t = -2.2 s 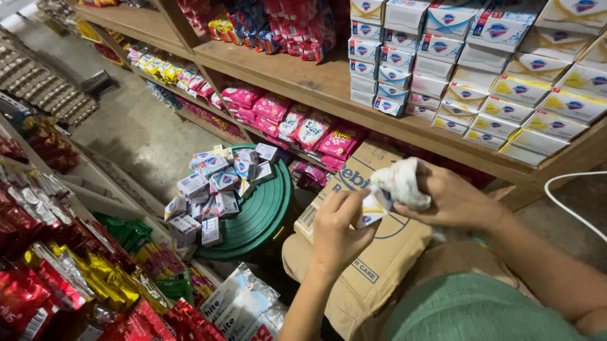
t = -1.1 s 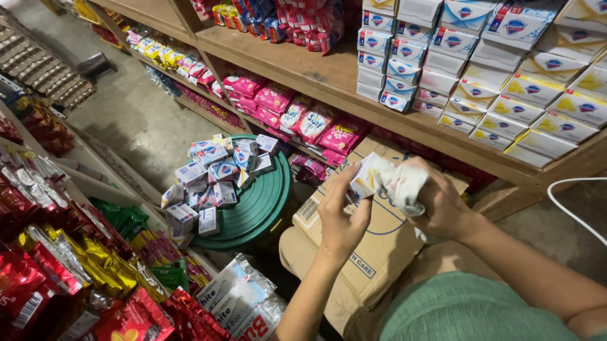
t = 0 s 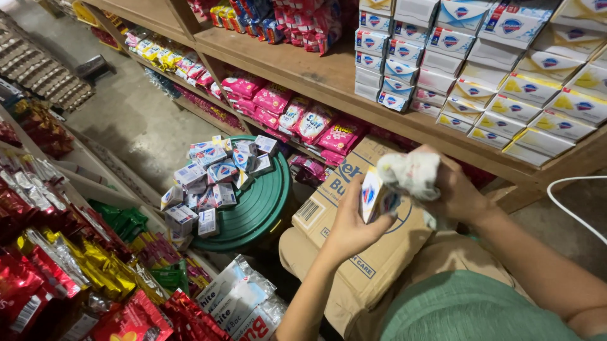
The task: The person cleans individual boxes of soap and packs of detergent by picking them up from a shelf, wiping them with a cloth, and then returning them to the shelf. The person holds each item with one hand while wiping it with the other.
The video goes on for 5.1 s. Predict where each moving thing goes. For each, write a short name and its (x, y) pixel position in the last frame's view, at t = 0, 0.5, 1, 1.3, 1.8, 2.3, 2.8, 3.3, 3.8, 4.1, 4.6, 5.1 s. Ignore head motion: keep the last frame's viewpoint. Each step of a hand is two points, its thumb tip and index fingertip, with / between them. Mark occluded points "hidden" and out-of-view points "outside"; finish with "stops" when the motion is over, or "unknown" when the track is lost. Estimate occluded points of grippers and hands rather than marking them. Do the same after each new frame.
white cleaning cloth: (411, 174) (402, 184) (396, 182) (398, 184) (413, 180) (396, 192) (399, 186) (429, 161) (390, 203) (385, 199) (375, 207) (381, 205)
white and gold soap box: (377, 196) (368, 177) (363, 178) (367, 177) (365, 184) (365, 186) (368, 194) (373, 181) (359, 166) (361, 170) (356, 169) (365, 166)
left hand: (393, 213)/(378, 181) (364, 193)/(356, 171) (363, 196)/(355, 174) (364, 196)/(358, 172) (370, 204)/(357, 175) (372, 203)/(359, 175) (372, 205)/(364, 187) (375, 200)/(370, 168) (341, 177)/(349, 159) (336, 176)/(352, 162) (325, 173)/(347, 160) (345, 179)/(353, 158)
right hand: (404, 195)/(407, 172) (401, 205)/(395, 181) (393, 203)/(391, 172) (399, 208)/(394, 183) (406, 192)/(405, 180) (399, 206)/(396, 181) (407, 204)/(403, 179) (417, 177)/(417, 162) (390, 218)/(384, 187) (388, 214)/(385, 181) (390, 220)/(375, 192) (383, 211)/(383, 185)

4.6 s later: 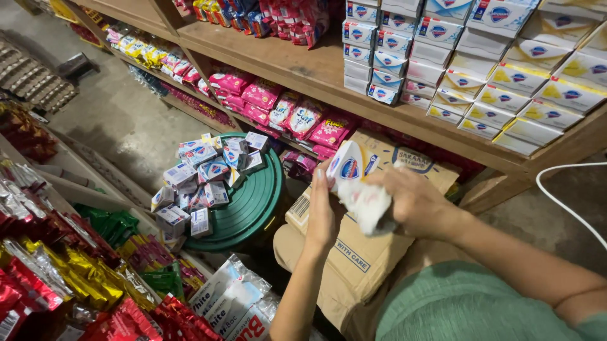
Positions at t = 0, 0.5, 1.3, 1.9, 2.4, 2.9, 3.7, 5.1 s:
white cleaning cloth: (368, 205) (373, 203) (469, 115) (501, 73) (531, 34) (534, 37) (368, 233) (360, 224)
white and gold soap box: (347, 166) (356, 162) (403, 77) hidden hidden hidden outside outside
left hand: (317, 171)/(339, 157) (337, 177)/(345, 155) (369, 194)/(361, 169) (351, 244)/(322, 208) (351, 244)/(322, 207) (352, 244)/(324, 206) (342, 223)/(330, 208) (219, 213)/(205, 212)
right hand: (383, 217)/(367, 189) (376, 208)/(376, 183) (447, 157)/(460, 137) unknown

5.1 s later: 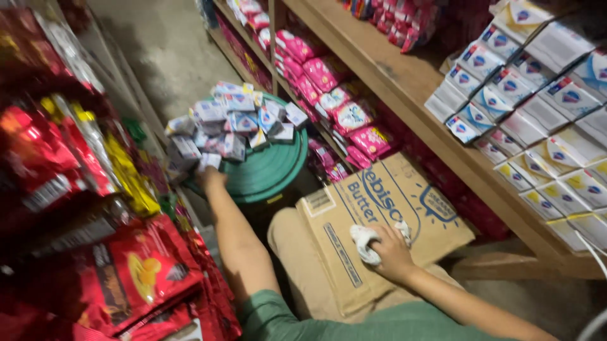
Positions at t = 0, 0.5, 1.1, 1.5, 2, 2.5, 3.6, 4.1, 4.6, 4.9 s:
white cleaning cloth: (366, 242) (363, 240) (364, 242) (361, 241) (383, 228) (398, 225) (403, 221) (398, 241) (393, 242) (402, 231)
white and yellow soap box: (210, 163) (216, 162) (220, 146) (275, 118) (406, 162) (377, 186) (375, 212) (369, 218) (371, 211) (380, 222)
left hand: (225, 171)/(212, 164) (221, 167)/(211, 157) (227, 158)/(214, 151) (257, 112)/(263, 114) (372, 159)/(378, 163) (342, 191)/(348, 188) (344, 204)/(356, 191) (341, 216)/(355, 193) (342, 230)/(359, 183) (347, 237)/(373, 190)
right hand: (365, 258)/(363, 241) (362, 255)/(365, 241) (364, 257)/(364, 243) (361, 258)/(362, 242) (378, 244)/(382, 220) (398, 232)/(402, 213) (404, 241)/(405, 211) (398, 255)/(398, 231) (395, 254)/(394, 231) (402, 244)/(406, 215)

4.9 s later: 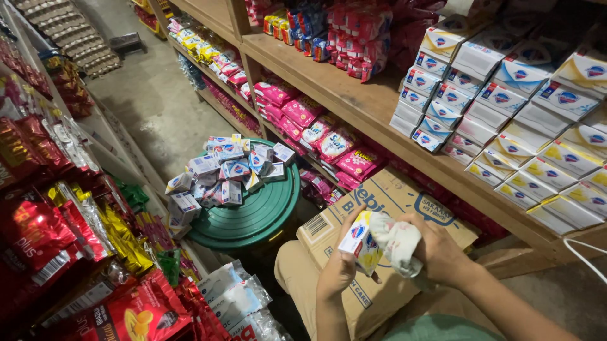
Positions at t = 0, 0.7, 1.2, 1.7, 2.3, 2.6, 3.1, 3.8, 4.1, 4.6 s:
white cleaning cloth: (398, 242) (396, 252) (402, 245) (394, 260) (393, 265) (404, 249) (421, 233) (406, 238) (403, 264) (399, 261)
white and yellow soap box: (361, 240) (359, 236) (362, 244) (348, 237) (349, 237) (363, 241) (367, 238) (377, 252) (365, 237) (372, 239)
left hand: (340, 259)/(362, 209) (335, 263)/(361, 206) (343, 282)/(358, 209) (345, 278)/(340, 202) (350, 281)/(343, 202) (363, 285)/(362, 207) (382, 278)/(361, 206) (398, 279)/(380, 222) (383, 277)/(363, 211) (383, 276)/(373, 219)
right hand: (401, 255)/(398, 227) (396, 263)/(393, 233) (401, 256)/(401, 226) (394, 264)/(392, 240) (393, 266)/(388, 242) (400, 260)/(401, 230) (413, 251)/(413, 218) (409, 256)/(405, 219) (405, 274)/(397, 250) (405, 269)/(397, 244)

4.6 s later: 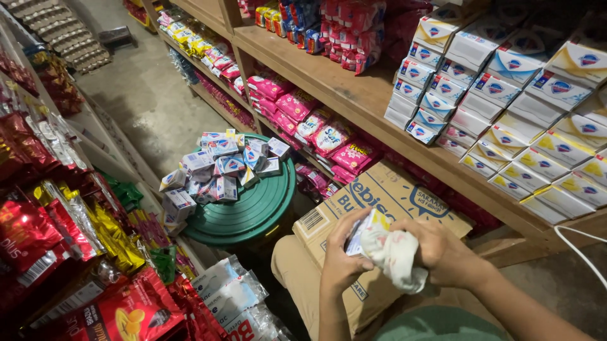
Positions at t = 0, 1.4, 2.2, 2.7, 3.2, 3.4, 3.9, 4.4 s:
white cleaning cloth: (396, 256) (401, 234) (389, 267) (414, 228) (403, 251) (407, 233) (405, 237) (410, 231)
white and yellow soap box: (368, 234) (356, 234) (361, 222) (369, 231) (369, 235) (374, 246) (376, 248) (353, 234)
left hand: (378, 271)/(369, 214) (335, 254)/(348, 212) (331, 239)/(353, 207) (382, 261)/(363, 204) (388, 268)/(364, 206) (391, 276)/(372, 213) (391, 276)/(378, 215) (346, 254)/(352, 199)
right hand: (402, 263)/(393, 239) (410, 249)/(404, 219) (394, 263)/(387, 235) (414, 236)/(417, 205) (408, 259)/(401, 240) (414, 242)/(406, 224) (413, 245)/(407, 221) (406, 245)/(405, 220)

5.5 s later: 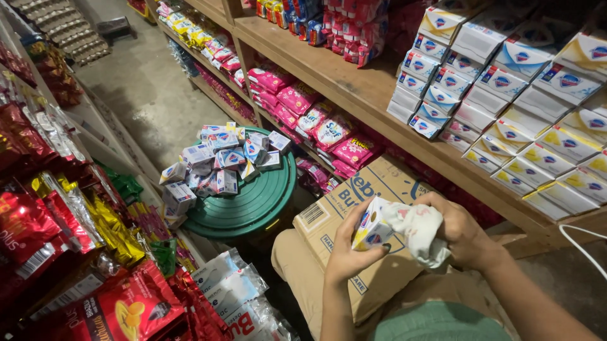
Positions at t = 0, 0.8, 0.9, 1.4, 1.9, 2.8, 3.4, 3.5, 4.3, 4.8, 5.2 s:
white cleaning cloth: (420, 232) (421, 233) (418, 230) (414, 234) (415, 229) (404, 242) (397, 250) (388, 257) (410, 236) (408, 240) (408, 242)
white and yellow soap box: (374, 225) (364, 230) (370, 234) (351, 220) (359, 226) (351, 217) (348, 220) (347, 218) (370, 229) stops
left hand: (385, 251)/(374, 203) (374, 250)/(364, 212) (378, 253)/(368, 215) (354, 242)/(339, 198) (363, 248)/(347, 211) (356, 238)/(347, 207) (344, 236)/(343, 201) (342, 231)/(347, 200) (376, 245)/(372, 211) (380, 248)/(374, 213) (378, 249)/(376, 214)
right hand: (416, 244)/(411, 225) (417, 247)/(410, 234) (417, 245)/(411, 230) (411, 247)/(408, 221) (410, 247)/(408, 220) (401, 251)/(402, 218) (401, 259)/(395, 233) (395, 264)/(385, 241) (405, 247)/(401, 225) (404, 251)/(400, 232) (406, 256)/(401, 237)

